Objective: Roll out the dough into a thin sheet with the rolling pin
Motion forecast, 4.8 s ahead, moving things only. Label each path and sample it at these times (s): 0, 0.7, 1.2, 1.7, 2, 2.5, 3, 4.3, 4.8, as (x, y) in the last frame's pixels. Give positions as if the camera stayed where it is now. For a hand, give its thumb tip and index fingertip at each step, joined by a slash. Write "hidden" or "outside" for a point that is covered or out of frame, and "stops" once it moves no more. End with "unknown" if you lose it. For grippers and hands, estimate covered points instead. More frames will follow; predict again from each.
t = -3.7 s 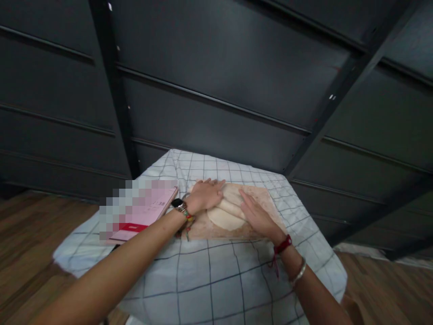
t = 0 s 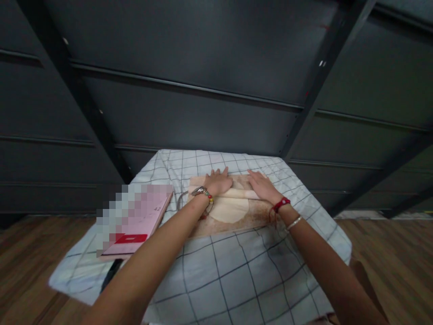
wooden rolling pin: (236, 193) (237, 196) (237, 196) (239, 200) (238, 197) (238, 197) (229, 197) (225, 198) (225, 203)
left hand: (234, 183)/(231, 174) (236, 187)/(234, 179) (237, 189)/(233, 180) (236, 191)/(233, 178) (234, 187)/(231, 174) (235, 187)/(233, 174) (213, 189)/(213, 174) (213, 189)/(213, 178) (213, 188)/(215, 174)
right hand: (249, 181)/(245, 175) (247, 186)/(242, 179) (246, 184)/(242, 179) (248, 191)/(242, 184) (246, 185)/(241, 180) (245, 185)/(241, 181) (243, 189)/(235, 182) unknown

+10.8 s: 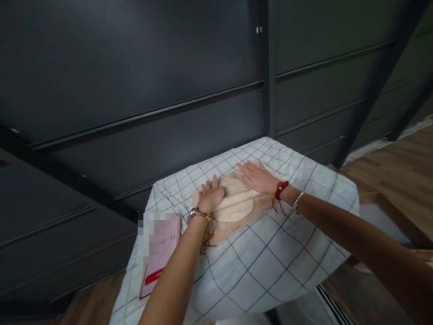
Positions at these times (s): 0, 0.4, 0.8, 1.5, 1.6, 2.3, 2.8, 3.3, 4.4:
wooden rolling pin: (235, 199) (237, 201) (238, 203) (239, 199) (239, 198) (241, 202) (244, 204) stops
left hand: (224, 198)/(217, 180) (226, 189)/(220, 175) (227, 190)/(221, 174) (232, 190)/(227, 176) (231, 191)/(225, 178) (231, 191)/(224, 176) (234, 192)/(229, 178) (235, 193)/(229, 179) (237, 195)/(232, 180)

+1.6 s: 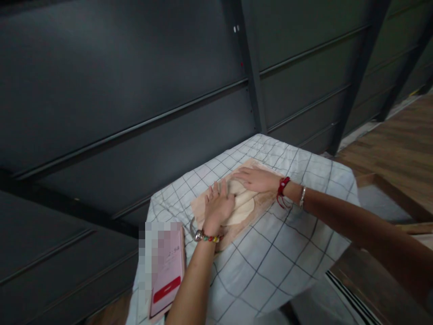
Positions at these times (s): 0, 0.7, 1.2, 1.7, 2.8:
wooden rolling pin: (239, 199) (241, 202) (244, 203) stops

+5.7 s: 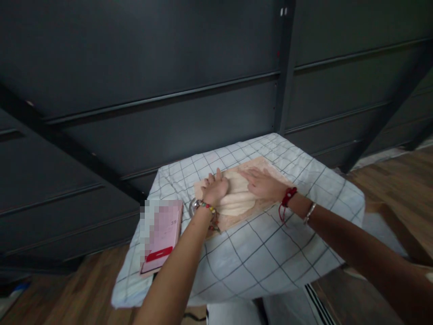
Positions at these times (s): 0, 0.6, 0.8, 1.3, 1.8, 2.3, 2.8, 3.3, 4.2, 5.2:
wooden rolling pin: (235, 197) (238, 202) (238, 201) (239, 202) (241, 208) (240, 199) (237, 202) (239, 205) (237, 210) (235, 218)
left hand: (223, 183)/(218, 173) (221, 186)/(215, 174) (222, 187)/(216, 173) (222, 189)/(214, 174) (224, 191)/(216, 173) (225, 193)/(218, 174) (219, 187)/(211, 172) (218, 187)/(210, 172) (219, 194)/(213, 177) (217, 212)/(212, 188)
right hand: (249, 190)/(239, 178) (248, 191)/(236, 180) (249, 189)/(237, 178) (245, 198)/(237, 182) (250, 191)/(237, 180) (250, 188)/(238, 178) (249, 189)/(237, 177) (250, 190)/(239, 181) (248, 196)/(235, 186) (247, 218)/(235, 202)

